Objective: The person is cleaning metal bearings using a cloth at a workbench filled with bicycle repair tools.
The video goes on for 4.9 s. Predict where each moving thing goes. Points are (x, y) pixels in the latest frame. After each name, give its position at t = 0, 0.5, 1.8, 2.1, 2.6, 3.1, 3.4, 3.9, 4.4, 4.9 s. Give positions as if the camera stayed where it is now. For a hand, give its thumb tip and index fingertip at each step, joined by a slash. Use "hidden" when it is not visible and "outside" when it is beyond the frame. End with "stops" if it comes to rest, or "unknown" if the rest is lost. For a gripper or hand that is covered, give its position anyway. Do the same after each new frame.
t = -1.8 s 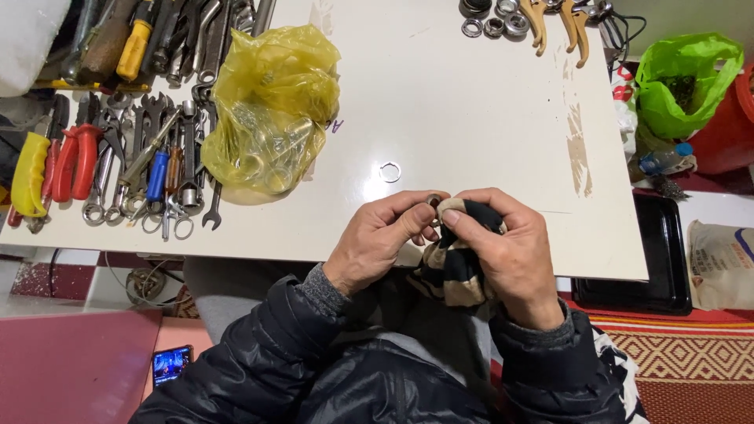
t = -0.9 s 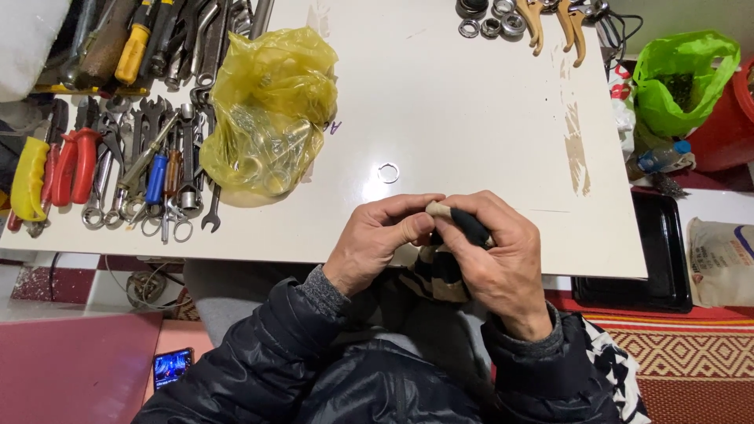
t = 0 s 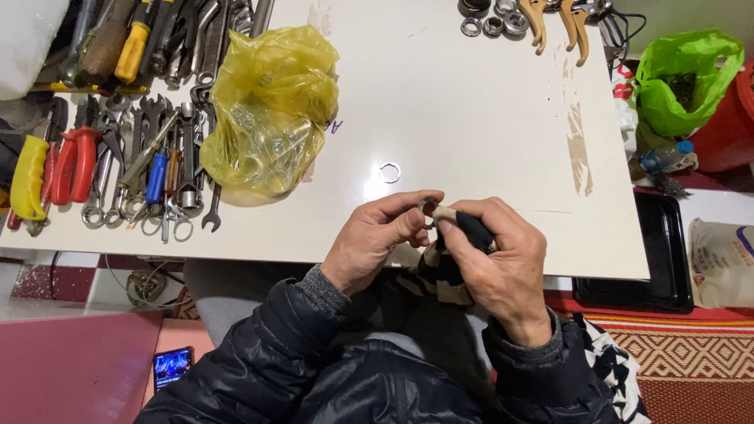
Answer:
black and beige striped cloth: (450, 253) (451, 258) (440, 249) (438, 249) (440, 251) (445, 253) (440, 250) (440, 249) (477, 227) (493, 179)
thick metal bearing ring: (429, 208) (429, 213) (430, 223) (428, 223) (428, 223) (430, 216) (427, 216) (428, 227) (416, 195) (409, 180)
left hand: (422, 211)/(435, 193) (416, 196)/(432, 194) (423, 209)/(441, 212) (422, 208)/(436, 224) (424, 206)/(435, 223) (424, 215)/(438, 206) (421, 211)/(435, 203) (425, 218)/(434, 210) (408, 190)/(423, 181) (400, 177)/(417, 164)
right hand: (443, 219)/(443, 212) (442, 224)/(444, 215) (439, 209)/(437, 203) (437, 212)/(433, 208) (438, 214)/(436, 206) (443, 213)/(446, 203) (436, 206)/(435, 202) (436, 213)/(435, 208) (498, 169)/(503, 159) (503, 139)/(503, 124)

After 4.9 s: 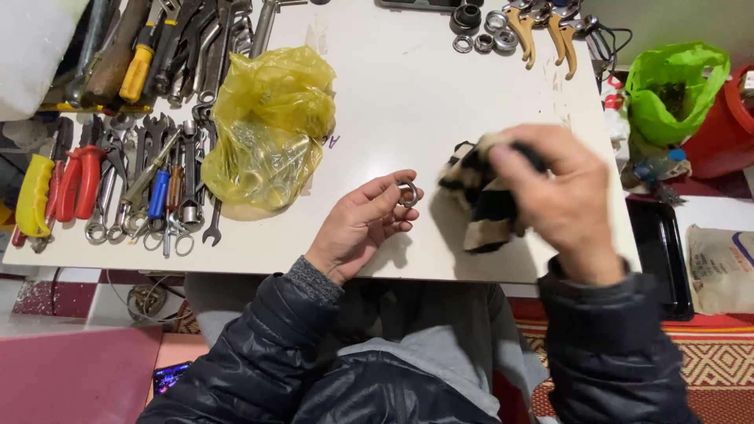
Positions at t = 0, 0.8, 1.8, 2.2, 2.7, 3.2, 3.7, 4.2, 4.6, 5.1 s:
black and beige striped cloth: (485, 192) (469, 209) (480, 212) (458, 203) (459, 204) (456, 202) (455, 209) stops
thick metal bearing ring: (405, 193) (445, 212) (434, 205) hidden hidden hidden hidden (436, 216) stops
left hand: (396, 190)/(413, 178) (440, 200)/(449, 192) (423, 185)/(440, 179) (421, 193)/(434, 192) (426, 193)/(437, 183) (432, 195)/(442, 186) (437, 205)/(443, 191) (441, 205)/(445, 185) (428, 195)/(440, 189) (433, 198)/(434, 209)
right hand: (494, 153)/(494, 139) (470, 183)/(478, 179) (510, 215)/(502, 202) (431, 227)/(440, 175) (448, 214)/(459, 183) (440, 208)/(442, 193) (445, 205)/(456, 181) (452, 195)/(456, 181) (451, 197)/(455, 175) (456, 199)/(462, 181)

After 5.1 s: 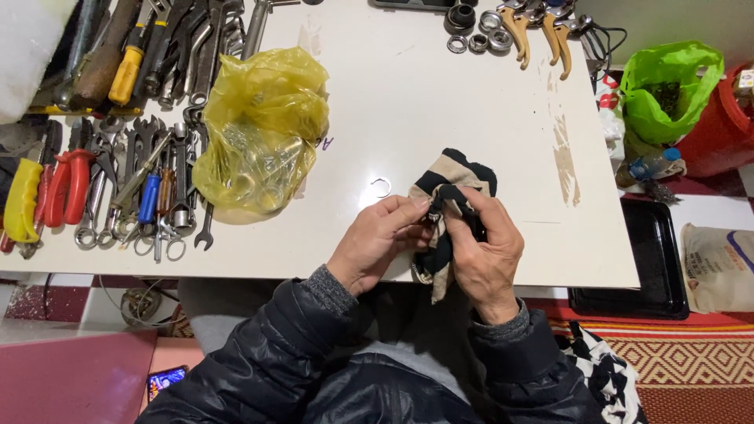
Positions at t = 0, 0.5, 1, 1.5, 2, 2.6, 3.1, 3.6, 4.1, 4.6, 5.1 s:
black and beige striped cloth: (449, 212) (452, 212) (457, 208) (465, 207) (472, 211) stops
thick metal bearing ring: (431, 214) hidden hidden hidden (448, 91) (461, 40) stops
left hand: (428, 202)/(429, 213) (431, 204)/(438, 191) (432, 207)/(441, 203) (451, 202)/(452, 214) (460, 98)/(442, 89) (459, 48)/(456, 26) (459, 48)/(452, 31) (461, 47)/(455, 30) (462, 49)/(454, 28) (465, 53)/(450, 24) (395, 161)/(387, 149)
right hand: (451, 203)/(457, 185) (444, 208)/(446, 190) (455, 216)/(451, 199) (490, 208)/(492, 188) (495, 215)/(501, 192) (499, 218)/(502, 191) (498, 218)/(501, 191) (496, 220)/(500, 193) (497, 218)/(502, 191) (499, 212)/(505, 188) (499, 212)/(503, 193)

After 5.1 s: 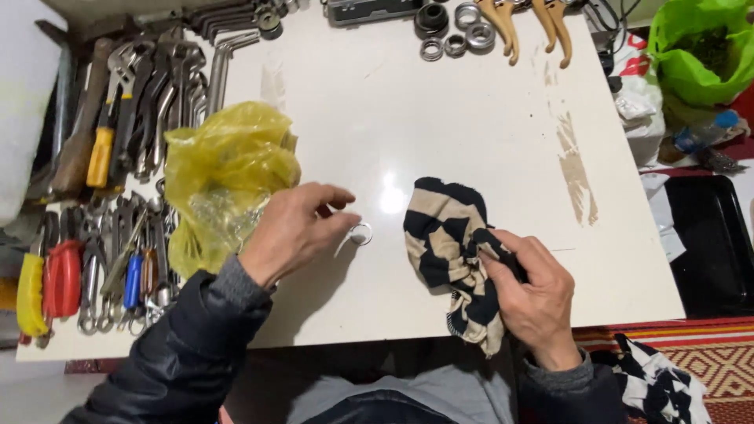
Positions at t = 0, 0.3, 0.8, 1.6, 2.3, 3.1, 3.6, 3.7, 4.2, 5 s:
black and beige striped cloth: (457, 253) (455, 259) (457, 260) (419, 268) (390, 268) (395, 268) (401, 282) (401, 287) (397, 295) (404, 293)
thin metal washer ring: (360, 233) (360, 233) (359, 235) (386, 246) hidden hidden hidden hidden hidden (394, 249)
left hand: (356, 216)/(351, 199) (363, 250)/(350, 219) (365, 247)/(351, 223) (378, 259)/(375, 247) (378, 262)/(383, 264) (382, 272)/(393, 268) (391, 282)/(393, 275) (392, 283)/(395, 276) (390, 281)/(392, 274) (381, 252)/(391, 246)
right hand: (485, 257)/(487, 233) (485, 254)/(487, 235) (496, 258)/(499, 239) (435, 264)/(435, 240) (393, 254)/(395, 240) (411, 253)/(415, 234) (419, 244)/(403, 239) (415, 246)/(405, 246) (411, 244)/(406, 249) (425, 278)/(426, 246)

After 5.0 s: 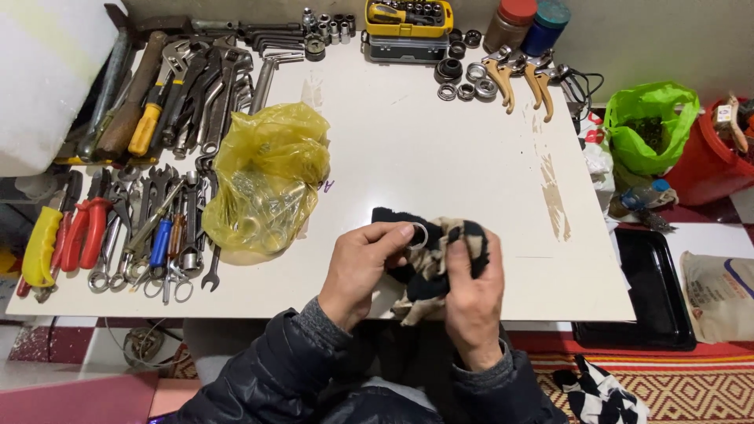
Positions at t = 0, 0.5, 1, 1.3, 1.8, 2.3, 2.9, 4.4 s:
black and beige striped cloth: (434, 259) (421, 259) (417, 258) (428, 259) (419, 263) (422, 264) (420, 267) (434, 264)
thin metal washer ring: (416, 234) (419, 244) (422, 250) (424, 253) (417, 242) hidden hidden (434, 234)
left hand: (412, 229)/(418, 228) (417, 245)/(420, 242) (423, 246)/(427, 242) (424, 254)/(428, 253) (411, 235)/(408, 229) (413, 243)/(420, 240) (413, 249)/(424, 240) (425, 239)/(428, 232)
right hand: (456, 243)/(452, 225) (420, 251)/(428, 232) (418, 252)/(424, 222) (448, 234)/(440, 216) (427, 249)/(434, 220) (424, 253)/(432, 228) (423, 259)/(434, 239) (438, 238)/(450, 221)

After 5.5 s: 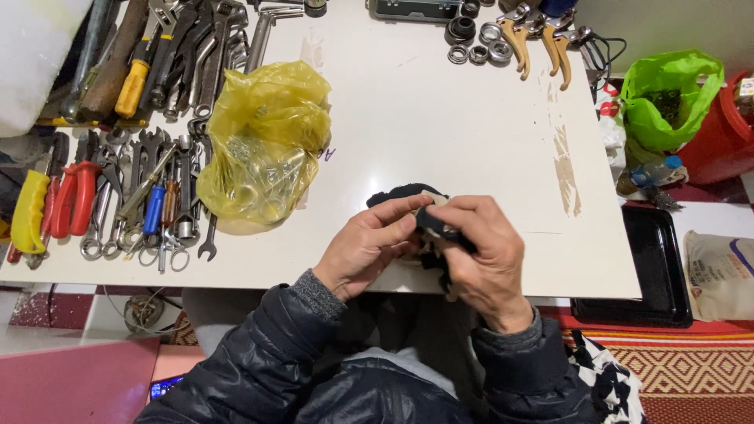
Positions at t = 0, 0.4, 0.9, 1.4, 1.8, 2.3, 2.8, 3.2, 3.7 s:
black and beige striped cloth: (431, 230) (433, 229) (448, 231) (437, 230) (429, 228) stops
left hand: (414, 216)/(426, 201) (415, 212)/(428, 201) (411, 204)/(425, 193) (416, 213)/(425, 221) (419, 211)/(429, 201) (420, 213)/(431, 198) (415, 213)/(427, 195) (423, 216)/(436, 195) (420, 206)/(437, 201)
right hand: (432, 231)/(429, 211) (445, 224)/(439, 204) (458, 207)/(465, 187) (436, 215)/(445, 199) (424, 224)/(425, 209) (427, 230)/(426, 217) (436, 224)/(442, 207) (425, 228)/(431, 213) (432, 236)/(429, 222)

